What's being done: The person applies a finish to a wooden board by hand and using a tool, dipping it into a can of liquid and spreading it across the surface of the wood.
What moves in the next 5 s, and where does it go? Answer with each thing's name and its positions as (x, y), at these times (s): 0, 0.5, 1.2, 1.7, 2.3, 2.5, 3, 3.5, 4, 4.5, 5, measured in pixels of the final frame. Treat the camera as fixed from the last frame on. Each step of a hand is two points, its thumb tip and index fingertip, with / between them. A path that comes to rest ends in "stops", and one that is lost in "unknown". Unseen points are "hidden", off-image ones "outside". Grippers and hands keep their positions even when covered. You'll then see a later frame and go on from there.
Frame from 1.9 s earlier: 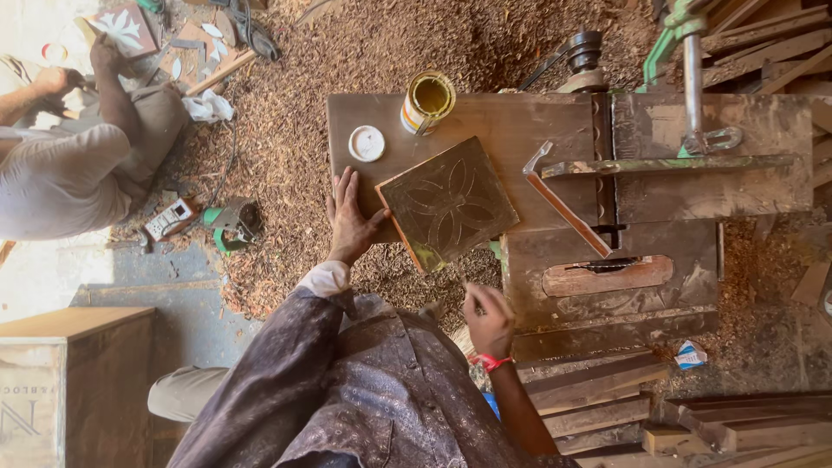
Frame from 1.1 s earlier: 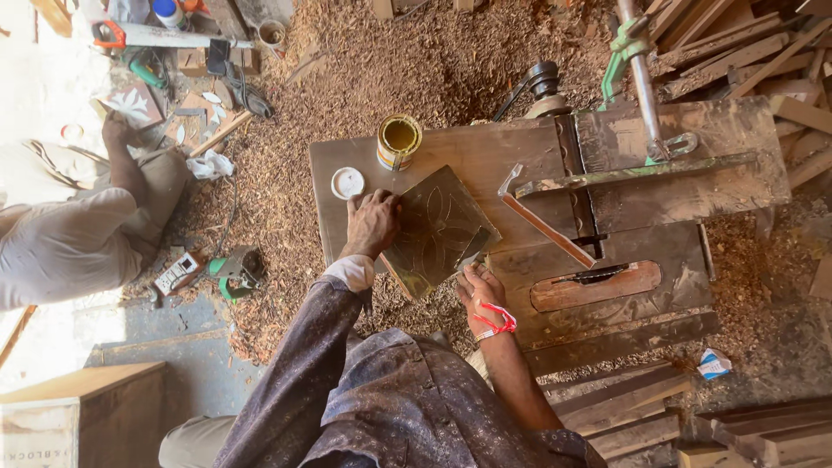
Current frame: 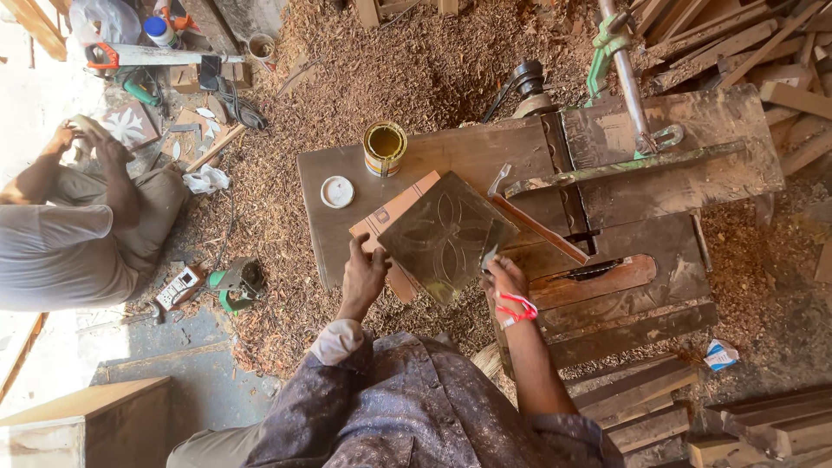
dark square panel with flower pattern: (449, 238) (441, 200) stops
flat metal scraper blade: (493, 244) (477, 223) (449, 238) (427, 249) (399, 256) (399, 272) (410, 295) (409, 273) (409, 249) (423, 269) (453, 289)
left hand: (378, 247)/(366, 235) (388, 213)/(370, 190) (388, 233)/(391, 214) (374, 225)/(391, 210) (347, 223)/(358, 210) (333, 244)/(344, 226) (365, 257)/(350, 211) (369, 258)/(348, 217) stops
right hand: (490, 261)/(492, 259) (476, 230)/(478, 228) (452, 249)/(449, 230) (442, 252)/(447, 254) (423, 280)/(417, 266) (424, 294)/(422, 290) (430, 318)/(430, 314) (444, 230)/(447, 235) (417, 264)/(417, 260) (442, 292)/(437, 278) (472, 315)/(469, 301)

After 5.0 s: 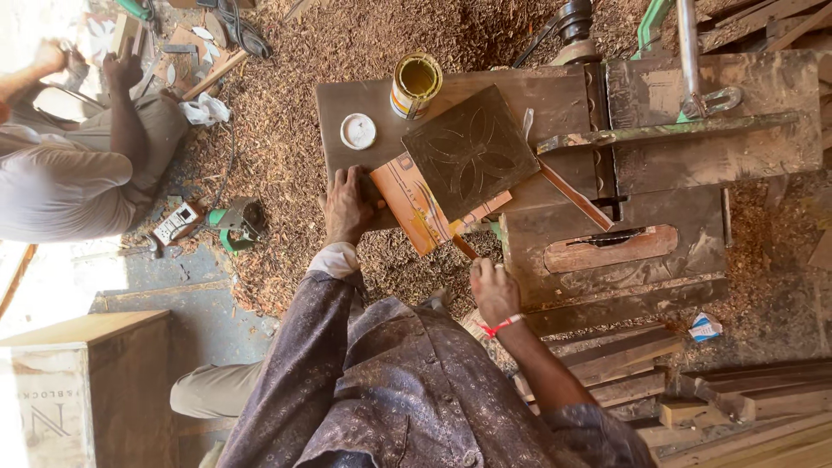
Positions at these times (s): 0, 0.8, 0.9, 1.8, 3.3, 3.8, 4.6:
flat metal scraper blade: (465, 248) hidden hidden (474, 247) (500, 242) (475, 153) (461, 189)
left hand: (380, 206)/(360, 172) (427, 246)/(424, 239) (426, 252)/(424, 245) (333, 299)/(329, 278) (243, 275)/(194, 260) (259, 288)/(238, 276) (296, 217)/(277, 215)
right hand: (483, 276)/(481, 261) (510, 281)/(514, 272) (513, 283)/(517, 274) (480, 268)/(480, 258) (505, 267)/(503, 261) (489, 170)/(489, 168) (476, 205)/(476, 198)

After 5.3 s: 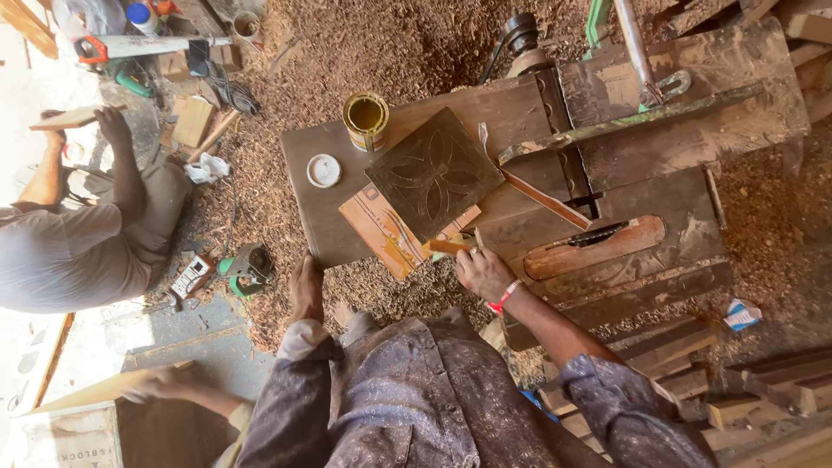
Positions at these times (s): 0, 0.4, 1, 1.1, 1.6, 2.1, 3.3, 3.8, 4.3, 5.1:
dark square panel with flower pattern: (434, 175) (434, 175) (434, 176) (429, 175) (439, 173) hidden (561, 176) (573, 174) (578, 168) (578, 168)
flat metal scraper blade: (447, 246) (443, 249) (533, 285) (549, 295) (565, 302) (574, 331) (611, 358) (618, 359) (614, 328) (453, 238)
left hand: (306, 258)/(311, 249) (301, 229)/(303, 220) (359, 163)/(356, 165) (358, 164)/(358, 170) (373, 165)/(365, 166) (541, 203)/(530, 203) (477, 148)/(472, 159) (486, 152)/(480, 134) (415, 181)/(410, 174) (364, 260)/(350, 220)
right hand: (468, 262)/(472, 263) (465, 264)/(467, 257) (534, 306)/(537, 298) (546, 318)/(549, 310) (560, 323)/(563, 315) (568, 350)/(572, 343) (604, 376)/(607, 370) (612, 375)/(614, 369) (608, 349)/(609, 341) (461, 261)/(461, 246)

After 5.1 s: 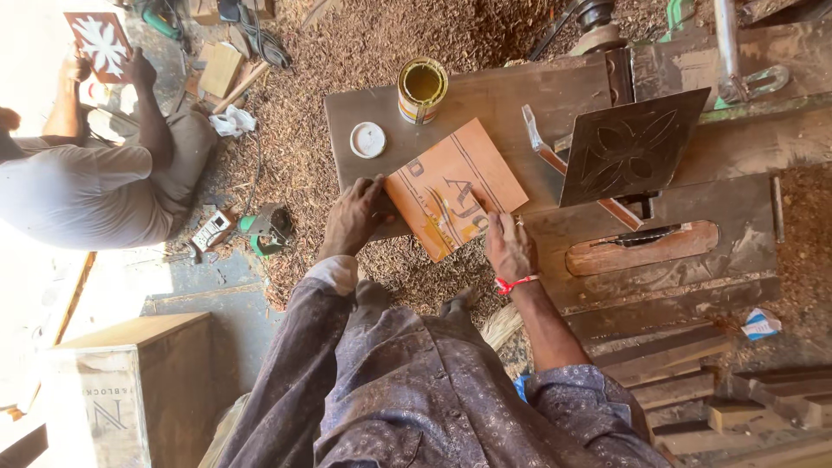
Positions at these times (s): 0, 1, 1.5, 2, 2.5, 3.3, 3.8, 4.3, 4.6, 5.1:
flat metal scraper blade: (482, 203) (465, 204) (496, 188) (453, 219) (515, 163) (509, 166) (469, 211) (501, 180) (521, 177) (533, 183)
left hand: (390, 216)/(378, 173) (399, 217)/(379, 192) (398, 210)/(382, 189) (397, 213)/(379, 189) (400, 212)/(384, 190) (399, 203)/(387, 192) (401, 206)/(388, 196) stops
right hand: (488, 227)/(491, 211) (481, 230)/(478, 213) (503, 210)/(509, 202) (466, 243)/(463, 238) (533, 183)/(529, 174) (529, 189)/(527, 176) (490, 236)/(482, 226) (535, 193)/(522, 178) (549, 196)/(542, 184) (567, 202)/(555, 182)

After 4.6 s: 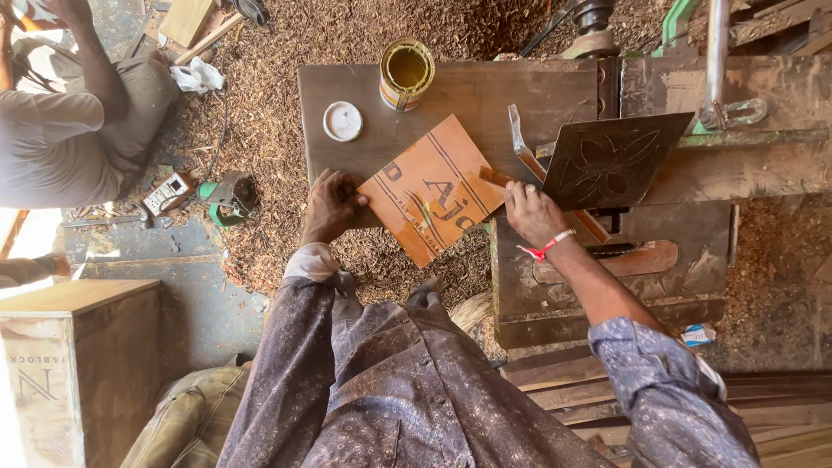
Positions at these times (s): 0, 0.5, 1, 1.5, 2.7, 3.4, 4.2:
flat metal scraper blade: (495, 178) (507, 187) (495, 193) (494, 191) (442, 212) (474, 220) (463, 141)
left hand: (367, 201)/(357, 188) (368, 195)/(356, 186) (368, 198)/(355, 190) (369, 199)/(356, 187) (370, 194)/(358, 180) (369, 190)/(361, 175) (425, 274)/(425, 262)
right hand: (520, 201)/(515, 188) (537, 211)/(528, 189) (520, 211)/(509, 196) (520, 208)/(509, 192) (467, 244)/(465, 229) (474, 236)/(471, 233) (471, 158)/(468, 157)

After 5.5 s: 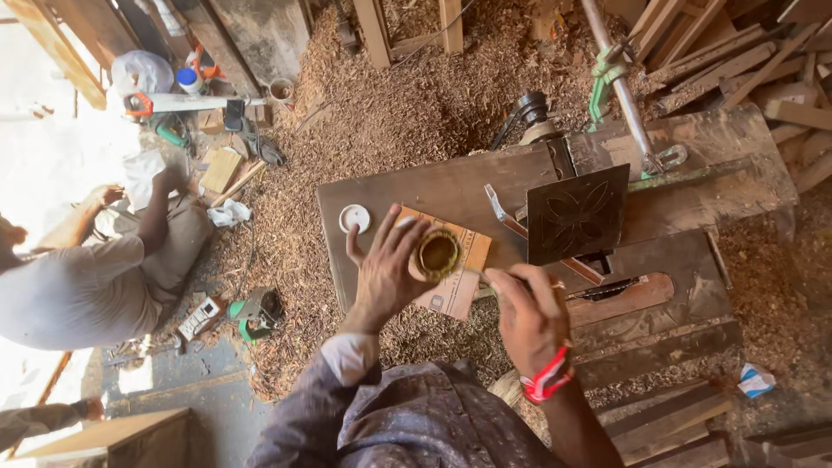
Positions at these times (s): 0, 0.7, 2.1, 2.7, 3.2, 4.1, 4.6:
flat metal scraper blade: (484, 278) (435, 303) (436, 267) (448, 288) (465, 279) (427, 249) (456, 273)
open yellow tin can: (435, 255) (400, 310) (364, 186) (363, 161) (364, 172) stops
left hand: (445, 280)/(424, 223) (418, 330)/(389, 277) (394, 215)/(361, 168) (392, 186)/(358, 146) (367, 216)/(328, 180) (375, 294)/(369, 273) (375, 296)/(367, 276)
right hand: (495, 288)/(493, 274) (464, 292)/(467, 287) (456, 303)/(456, 297) (469, 305)/(467, 294) (479, 294)/(479, 290) (443, 270)/(437, 259) (461, 285)/(460, 274)

